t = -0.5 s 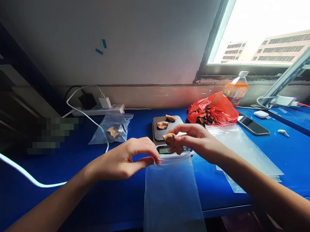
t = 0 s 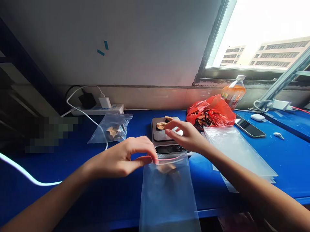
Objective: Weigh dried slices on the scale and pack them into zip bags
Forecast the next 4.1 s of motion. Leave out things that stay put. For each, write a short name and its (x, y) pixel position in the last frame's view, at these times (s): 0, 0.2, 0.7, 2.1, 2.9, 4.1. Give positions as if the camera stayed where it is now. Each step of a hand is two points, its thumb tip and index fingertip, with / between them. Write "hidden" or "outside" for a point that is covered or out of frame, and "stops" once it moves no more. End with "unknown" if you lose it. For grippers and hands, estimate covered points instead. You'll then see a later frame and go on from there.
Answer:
clear zip bag with red seal: (169, 195) (170, 198) (166, 195) (154, 186) (145, 191) (145, 192)
oval brown-rimmed dried slice: (161, 126) (161, 126) (170, 148) hidden hidden hidden
left hand: (152, 160)/(158, 168) (153, 163)/(158, 171) (153, 156)/(157, 161) (148, 141)/(151, 146) (155, 140)/(152, 138) (153, 143)/(153, 148)
right hand: (165, 131)/(165, 133) (161, 126)/(161, 121) (167, 146)/(164, 142) (169, 149)/(170, 152) (165, 157)/(156, 142) (160, 151)/(158, 141)

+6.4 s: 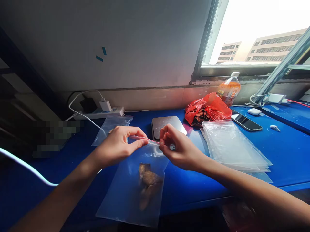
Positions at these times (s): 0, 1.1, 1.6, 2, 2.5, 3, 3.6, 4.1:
clear zip bag with red seal: (137, 182) (130, 151) (121, 139) (120, 139) (124, 140) (122, 138) (120, 135) (117, 132)
thin dark dried slice: hidden hidden hidden hidden (207, 105) (169, 128) (165, 127) (165, 127)
left hand: (147, 141)/(146, 144) (121, 123)/(121, 125) (114, 120)/(108, 110) (113, 120)/(109, 110) (122, 125)/(122, 119) (127, 129)/(127, 125) (133, 134)/(133, 130) (133, 136)/(134, 132)
right hand: (161, 148)/(163, 143) (187, 115)/(188, 121) unknown

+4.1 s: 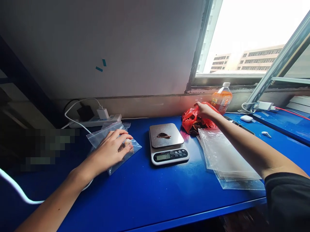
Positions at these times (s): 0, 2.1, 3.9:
left hand: (131, 144)/(132, 141) (132, 154)/(137, 147) (134, 155)/(137, 147)

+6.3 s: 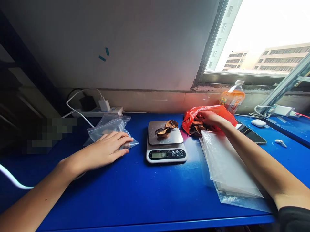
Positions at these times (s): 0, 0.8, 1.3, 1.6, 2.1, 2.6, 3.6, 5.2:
right hand: (199, 117)/(197, 118) (173, 119)/(180, 121) (216, 141)/(212, 142) (215, 138)/(215, 138) (216, 139)/(217, 137) (206, 131)/(211, 130) (210, 118)/(211, 119) (197, 132)/(196, 135)

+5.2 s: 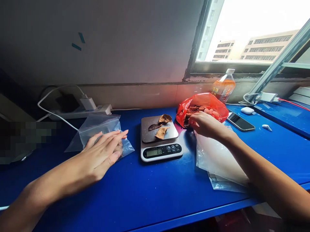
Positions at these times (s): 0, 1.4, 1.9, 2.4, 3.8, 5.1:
broad golden dried slice: (161, 132) (161, 132) (161, 132) (161, 132) (161, 132) (157, 126)
small dried slice fragment: hidden hidden hidden (200, 109) (203, 102) (207, 103)
right hand: (191, 125)/(190, 128) (191, 120)/(191, 124) (196, 120)/(196, 123) (201, 110)/(201, 107) (207, 101)/(206, 100) (212, 104)/(206, 103)

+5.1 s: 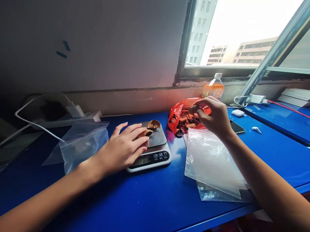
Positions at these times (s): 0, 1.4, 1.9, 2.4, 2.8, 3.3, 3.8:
clear zip bag with red seal: (86, 151) (86, 151) (86, 151) (86, 151) (86, 151) (30, 135) (58, 129)
left hand: (144, 145)/(149, 141) (132, 145)/(139, 140) (115, 142)/(122, 136) unknown
right hand: (199, 110)/(194, 109) (209, 116)/(203, 113) (198, 118)/(200, 120) (197, 119)/(195, 116) (196, 120)/(195, 117) (194, 121)/(195, 119) (194, 121)/(196, 119)

